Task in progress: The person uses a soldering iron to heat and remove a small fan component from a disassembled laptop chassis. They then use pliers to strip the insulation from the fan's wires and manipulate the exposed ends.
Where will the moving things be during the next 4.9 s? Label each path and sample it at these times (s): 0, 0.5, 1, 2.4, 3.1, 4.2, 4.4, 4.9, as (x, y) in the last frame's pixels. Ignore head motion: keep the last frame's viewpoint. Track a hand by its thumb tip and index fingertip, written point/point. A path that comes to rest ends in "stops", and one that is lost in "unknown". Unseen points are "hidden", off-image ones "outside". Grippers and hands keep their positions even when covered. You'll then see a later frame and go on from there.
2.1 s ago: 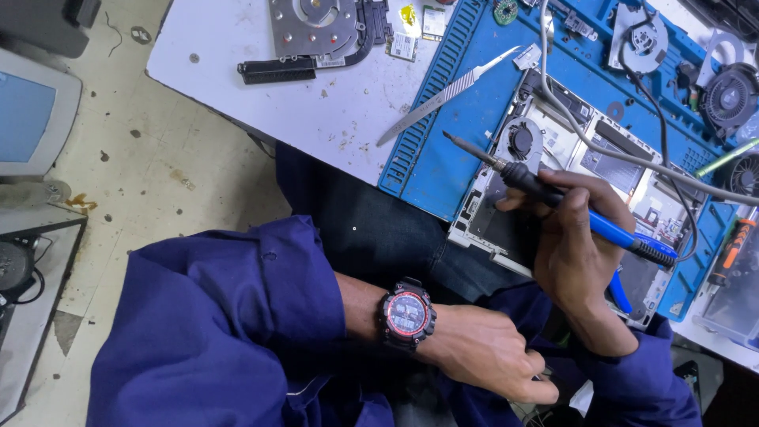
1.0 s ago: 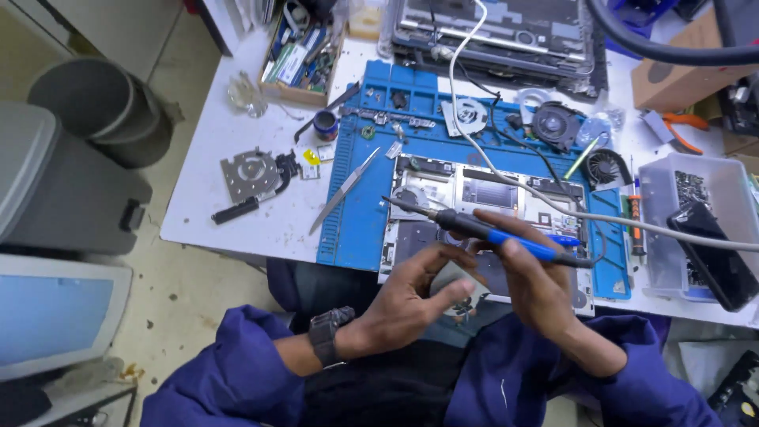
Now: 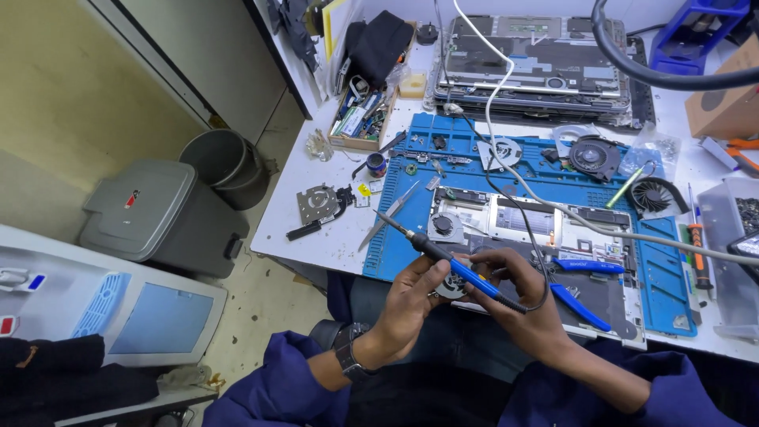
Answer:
blue and black soldering iron: (451, 263) (454, 268) (311, 170) (321, 178) stops
small gray laptop fan with wires: (452, 281) (461, 283) (463, 298) (470, 299) (473, 276) (475, 258) (472, 256) (492, 308)
left hand: (445, 265)/(463, 256) (450, 270)/(468, 265) (303, 166)/(322, 172) (330, 183)/(318, 167) (478, 285)/(478, 238) (467, 268)/(470, 236) (461, 263)/(463, 236) (491, 312)/(491, 293)
right hand: (467, 286)/(470, 260) (484, 281)/(483, 264) (479, 292)/(475, 277) (488, 292)/(481, 278) (495, 274)/(494, 250) (488, 270)/(491, 247) (490, 276)/(494, 241) (510, 315)/(528, 279)

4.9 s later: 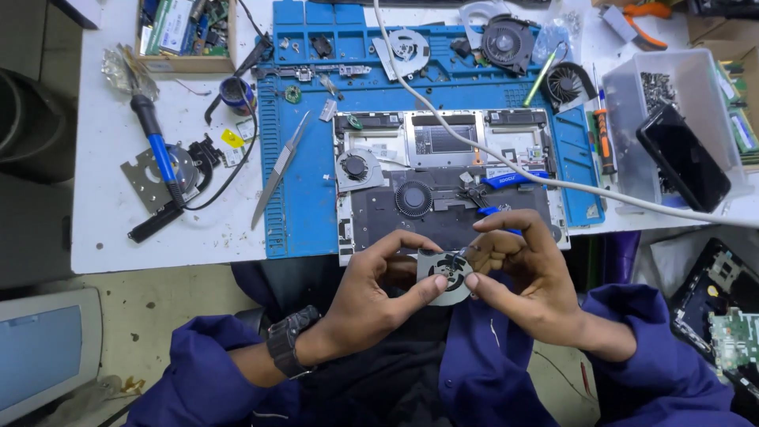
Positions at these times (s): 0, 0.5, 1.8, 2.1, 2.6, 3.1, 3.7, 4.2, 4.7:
left hand: (447, 283)/(441, 256) (441, 273)/(442, 253) (439, 271)/(424, 223) (435, 267)/(419, 226) (388, 221)/(394, 237) (435, 270)/(408, 248) (432, 268)/(406, 240) (430, 270)/(410, 242) (428, 274)/(405, 238)
right hand: (468, 279)/(480, 230) (461, 266)/(475, 229) (454, 263)/(445, 247) (451, 263)/(439, 251) (457, 259)/(443, 251) (450, 266)/(439, 252) (452, 264)/(440, 250) (449, 266)/(435, 249) (444, 264)/(429, 251)

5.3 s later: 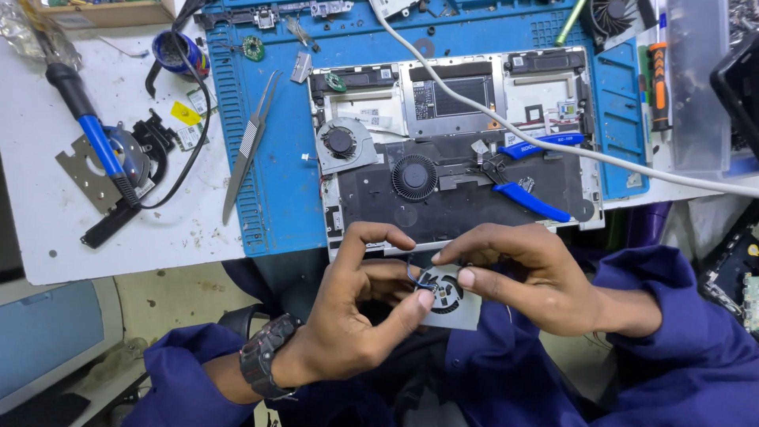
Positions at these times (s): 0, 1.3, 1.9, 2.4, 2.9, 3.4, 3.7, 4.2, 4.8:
small gray laptop fan with wires: (447, 297) (441, 296) (439, 296) (439, 297) (440, 296) (438, 296) (439, 294) (435, 293) (429, 278)
left hand: (430, 298)/(410, 248) (414, 287)/(412, 247) (414, 287)/(413, 246) (415, 288)/(413, 247) (412, 285)/(413, 246) (408, 280)/(412, 247) (415, 292)/(411, 245) (417, 282)/(415, 250) (421, 281)/(408, 228)
right hand: (460, 276)/(440, 261) (456, 280)/(436, 264) (455, 278)/(435, 265) (455, 279)/(436, 266) (455, 279)/(435, 266) (455, 278)/(436, 266) (454, 277)/(435, 265) (452, 282)/(432, 263) (455, 264)/(446, 242)

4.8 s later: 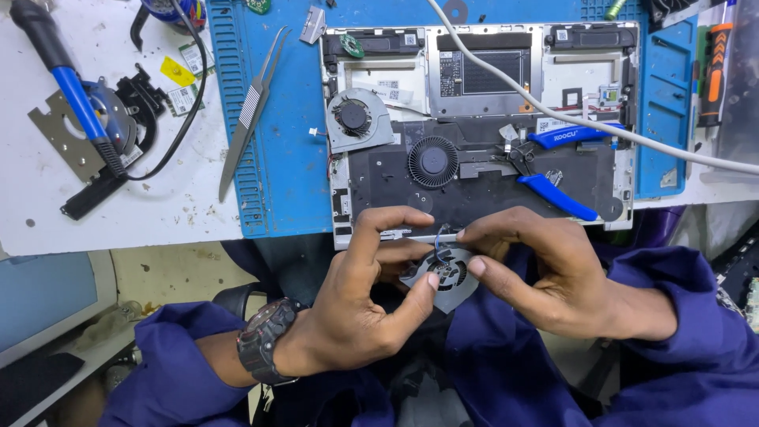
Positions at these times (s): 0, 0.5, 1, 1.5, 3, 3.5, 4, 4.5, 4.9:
small gray laptop fan with wires: (445, 275) (439, 268) (432, 246) (426, 241) (409, 246) stops
blue-handled cutting pliers: (546, 163) (546, 163) (555, 163) (563, 174) (482, 228) (482, 226) (485, 229) (484, 238) (483, 239)
left hand: (437, 279)/(426, 220) (429, 264)/(424, 211) (423, 244)/(416, 195) (418, 236)/(412, 191) (411, 243)/(416, 186) (411, 242)/(420, 186) stops
right hand: (474, 262)/(465, 237) (486, 243)/(484, 229) (539, 192)/(566, 121) (559, 215)/(553, 133) (466, 245)/(477, 189) (465, 247)/(471, 188) (468, 243)/(472, 193) (466, 253)/(478, 206) (466, 252)/(477, 208)

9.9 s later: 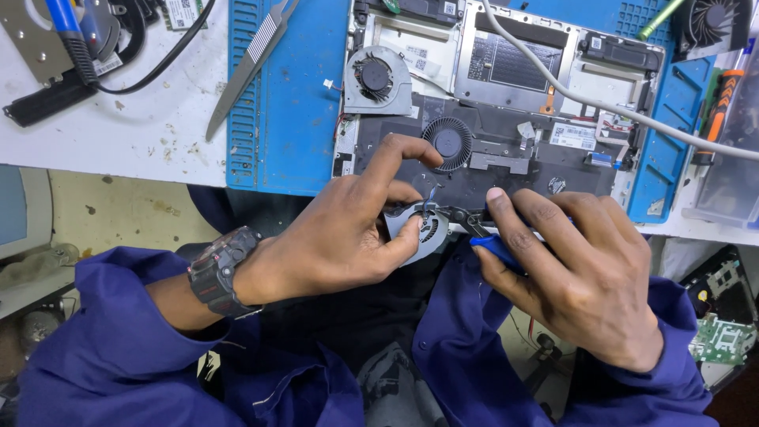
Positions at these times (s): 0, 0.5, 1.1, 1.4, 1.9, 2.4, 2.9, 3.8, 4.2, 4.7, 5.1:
small gray laptop fan with wires: (420, 231) (421, 231) (421, 229) (421, 230) (422, 231) (421, 230) (421, 231) (425, 234) (450, 248) (451, 242) (457, 242)
blue-handled cutting pliers: (493, 230) (493, 228) (492, 227) (491, 226) (503, 227) (494, 233) (492, 230) (532, 173) (553, 179) stops
left hand: (419, 224)/(436, 165) (420, 225)/(436, 165) (422, 225)/(435, 164) (419, 225)/(435, 164) (423, 227)/(436, 166) (421, 226)/(435, 166) (419, 225)/(435, 166) (422, 228)/(437, 167) (442, 247)/(455, 194) (442, 246)/(458, 191) (449, 247)/(447, 218)
right hand: (472, 248)/(493, 198) (471, 247)/(492, 193) (471, 246)/(489, 188) (470, 244)/(490, 190) (480, 244)/(507, 192) (474, 246)/(496, 199) (472, 251)/(494, 195) (514, 194)/(548, 140) (473, 264)/(481, 246) (461, 254)/(468, 247) (466, 259)/(481, 262)

